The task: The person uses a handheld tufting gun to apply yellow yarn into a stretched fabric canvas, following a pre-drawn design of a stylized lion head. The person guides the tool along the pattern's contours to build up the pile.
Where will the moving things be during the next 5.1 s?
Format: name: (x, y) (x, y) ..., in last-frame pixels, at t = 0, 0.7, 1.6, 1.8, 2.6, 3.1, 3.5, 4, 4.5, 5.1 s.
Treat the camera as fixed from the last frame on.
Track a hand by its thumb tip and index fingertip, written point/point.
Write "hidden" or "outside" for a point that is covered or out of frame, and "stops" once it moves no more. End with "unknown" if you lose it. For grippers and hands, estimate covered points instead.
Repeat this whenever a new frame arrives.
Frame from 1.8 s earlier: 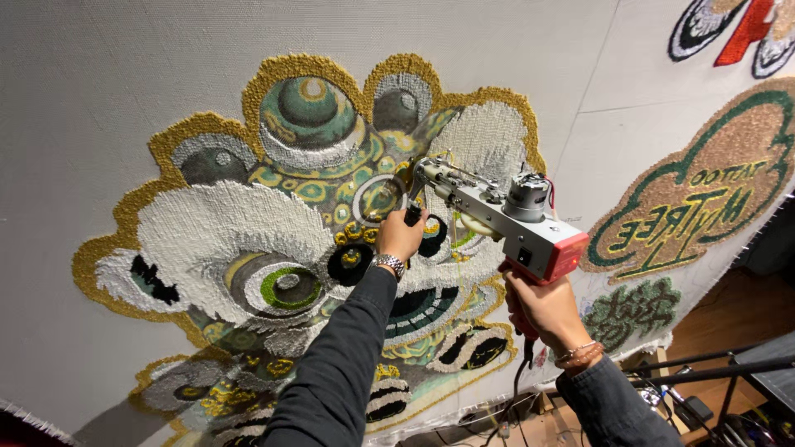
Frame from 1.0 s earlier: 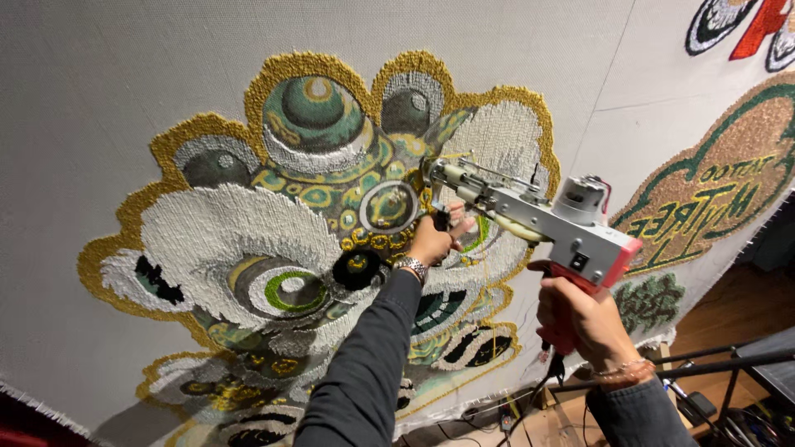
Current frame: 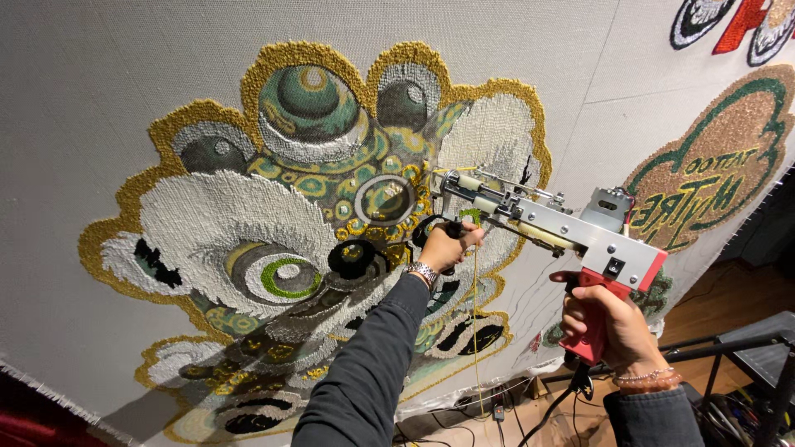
silver and red tufting gun: (571, 232) (569, 225) (523, 214) (527, 215) (565, 225) (580, 235) (573, 233) (571, 226) (527, 212) (523, 211)
yellow yarn strand: (476, 286) (474, 282) (450, 263) (450, 263) (467, 274) (478, 285) (471, 286) (467, 282) (458, 266) (450, 253)
left hand: (481, 232)/(481, 235) (476, 230)/(474, 232) (440, 201)/(440, 213) (444, 201)/(440, 214) (480, 220)/(478, 215) (486, 229)/(484, 233) (481, 233)/(479, 241) (478, 232)/(475, 235) (460, 212)/(458, 217) (444, 198)/(440, 211)
right hand: (579, 291)/(560, 286) (572, 280)/(548, 271) (516, 264)/(509, 264) (519, 266)/(512, 266) (568, 285)/(544, 276) (584, 296)/(564, 289) (577, 292)/(549, 281) (572, 284)/(546, 275) (530, 263)/(522, 262) (517, 260)/(512, 261)

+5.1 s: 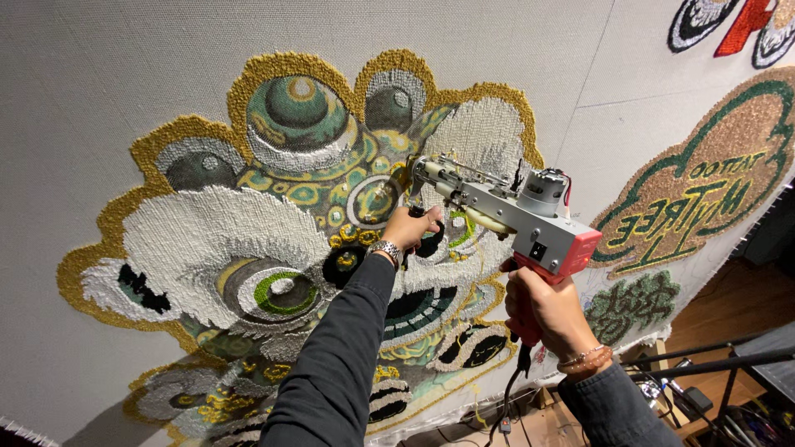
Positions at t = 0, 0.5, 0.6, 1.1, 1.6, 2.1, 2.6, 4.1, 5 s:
silver and red tufting gun: (519, 220) (526, 221) (536, 223) (597, 231) (522, 246) (440, 295) (428, 298) (424, 302) (512, 289)
yellow yarn strand: (447, 263) (451, 264) (451, 268) (476, 289) (456, 331) (341, 303) (329, 319) (396, 398) (443, 395)
left hand: (440, 208)/(436, 221) (445, 210)/(435, 225) (449, 211)/(440, 222) (491, 225)/(493, 230) (439, 264)/(443, 259) (381, 325)/(387, 326) (373, 338)/(377, 338) (371, 340)/(373, 338) (427, 317)/(433, 313)
right hand: (515, 271)/(509, 271) (524, 278)/(513, 275) (531, 281)/(525, 283) (615, 292)/(593, 284) (583, 242)/(551, 248) (427, 197)/(429, 192) (426, 181)/(428, 181) (433, 194)/(438, 198) (502, 351)/(493, 330)

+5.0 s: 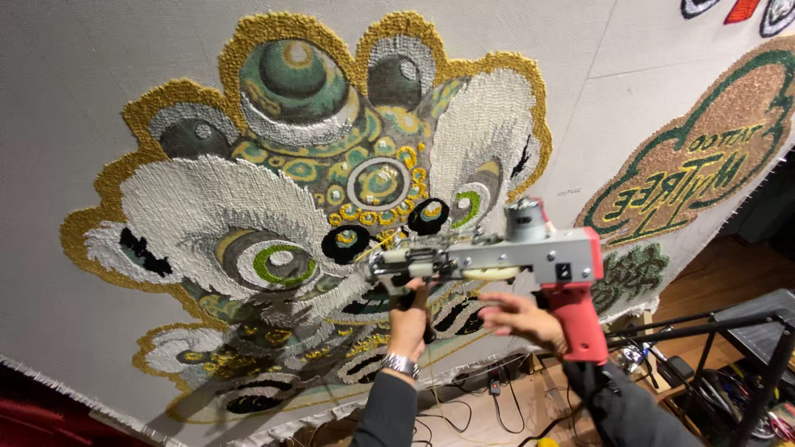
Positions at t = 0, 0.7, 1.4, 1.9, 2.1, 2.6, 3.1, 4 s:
silver and red tufting gun: (507, 260) (470, 245) (424, 293) (414, 310) (429, 308) (497, 295) (530, 297) (546, 270)
yellow yarn strand: (435, 360) (493, 316) (429, 335) (568, 262) (471, 374) (466, 338) (426, 259) (457, 344)
left hand: (421, 286)/(428, 282) (393, 269)/(403, 277) (383, 313)/(387, 318) (369, 318)/(370, 326) (378, 314)/(381, 323) (419, 307)/(425, 307) (447, 314)/(442, 325) (461, 287)/(465, 296)
right hand: (494, 320)/(486, 300) (585, 355)/(592, 342) (692, 170)/(679, 169) unknown

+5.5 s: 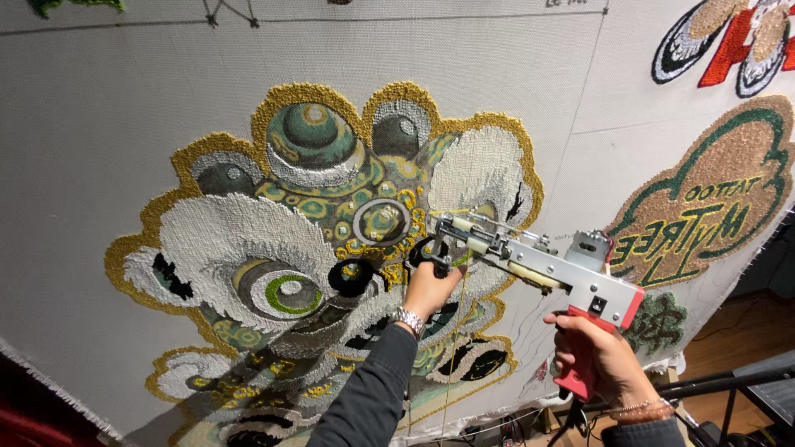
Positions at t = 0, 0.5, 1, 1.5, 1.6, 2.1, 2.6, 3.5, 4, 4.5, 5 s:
silver and red tufting gun: (554, 273) (548, 285) (565, 286) (587, 236) (586, 228) (582, 221) (574, 215) (510, 200) (532, 197) (537, 192) (543, 189)
yellow yarn strand: (452, 335) (454, 336) (471, 328) (479, 287) (480, 286) (474, 279) (472, 276) (446, 271) (454, 268) (457, 259) (461, 257)
left hand: (461, 271)/(451, 284) (459, 280)/(444, 297) (474, 280)/(455, 295) (481, 233)/(462, 248) (479, 227)/(462, 243) (481, 222)/(459, 238) (477, 218)/(455, 234) (432, 212)/(422, 222) (437, 202)/(421, 202) (438, 198)/(425, 201) (440, 196)/(421, 201)
right hand: (565, 320)/(547, 319) (558, 334)/(542, 334) (573, 337)/(554, 336) (591, 292)/(578, 293) (591, 285)/(583, 291) (583, 275)/(563, 274) (576, 268)/(558, 269) (522, 249)/(535, 227) (528, 248)/(527, 256) (530, 242)/(520, 244) (532, 239)/(520, 241)

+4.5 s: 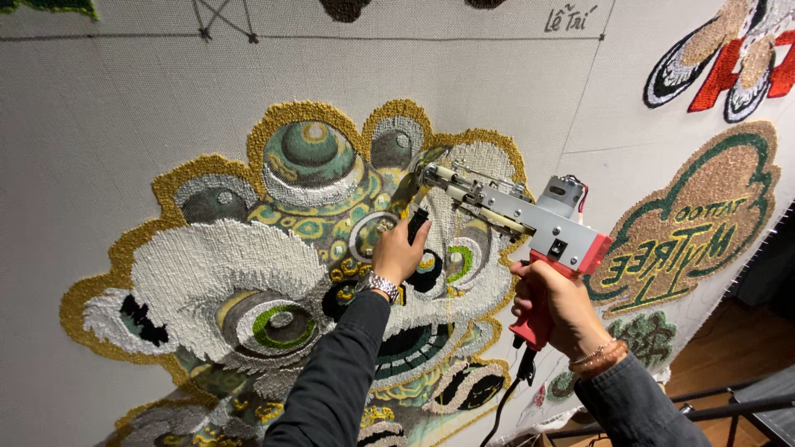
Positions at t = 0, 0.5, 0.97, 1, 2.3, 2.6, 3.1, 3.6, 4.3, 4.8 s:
silver and red tufting gun: (528, 217) (534, 214) (533, 214) (532, 215) (561, 239) (594, 257) (597, 252) (589, 239) (562, 226) (526, 219)
yellow yarn strand: (450, 286) (453, 283) (450, 288) (450, 288) (460, 298) (492, 309) (480, 316) (474, 312) (457, 301) (450, 288)
left hand: (428, 224)/(414, 227) (430, 222)/(409, 227) (428, 221)/(409, 228) (427, 221)/(408, 228) (463, 240)/(458, 237) (499, 253)/(498, 250) (492, 258)/(494, 258) (485, 253)/(487, 256) (474, 238)/(469, 241) (450, 219)/(448, 222)
right hand: (526, 269)/(515, 270) (528, 265)/(515, 267) (526, 266)/(511, 267) (526, 266)/(512, 267) (567, 296)/(537, 285) (607, 324)/(572, 309) (608, 320)/(574, 307) (603, 304)/(569, 295) (571, 283)/(554, 284) (532, 279)/(525, 272)

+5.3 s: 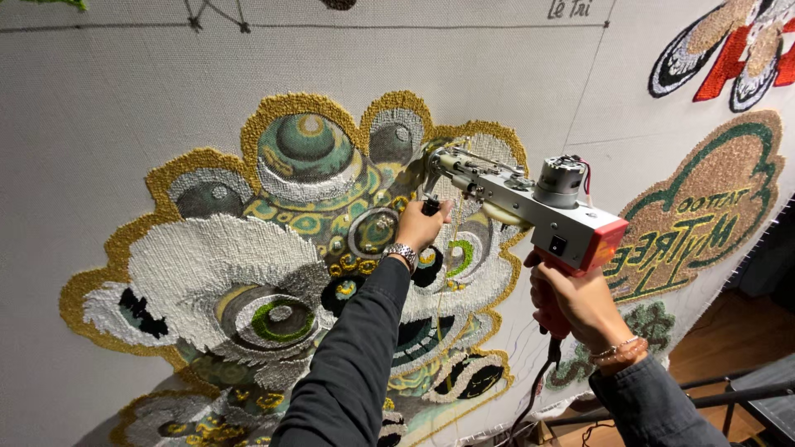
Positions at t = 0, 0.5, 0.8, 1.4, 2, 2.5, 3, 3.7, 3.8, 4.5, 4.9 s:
silver and red tufting gun: (537, 209) (567, 220) (599, 235) (589, 234) (578, 229) (546, 217) (534, 212) (531, 216) (531, 218) (535, 216) (542, 220)
yellow yarn strand: (443, 273) (453, 281) (474, 300) (474, 302) (464, 301) (446, 288) (455, 279) (444, 275) (440, 275) (482, 273) (480, 280)
left hand: (451, 205)/(447, 216) (476, 219)/(471, 207) (490, 234)/(494, 234) (483, 241)/(484, 242) (476, 242)/(476, 247) (460, 227)/(458, 229) (445, 214)/(414, 208) (448, 209)/(437, 220) (450, 210)/(443, 222) (459, 208)/(451, 221) (463, 211)/(461, 212)
right hand: (539, 270)/(535, 270) (569, 283)/(550, 272) (608, 302)/(597, 311) (598, 297)/(576, 296) (587, 291)/(557, 283) (540, 278)/(522, 269) (525, 268)/(513, 266) (530, 274)/(522, 270) (533, 275)/(528, 270) (581, 267)/(571, 220) (594, 258)/(575, 202)

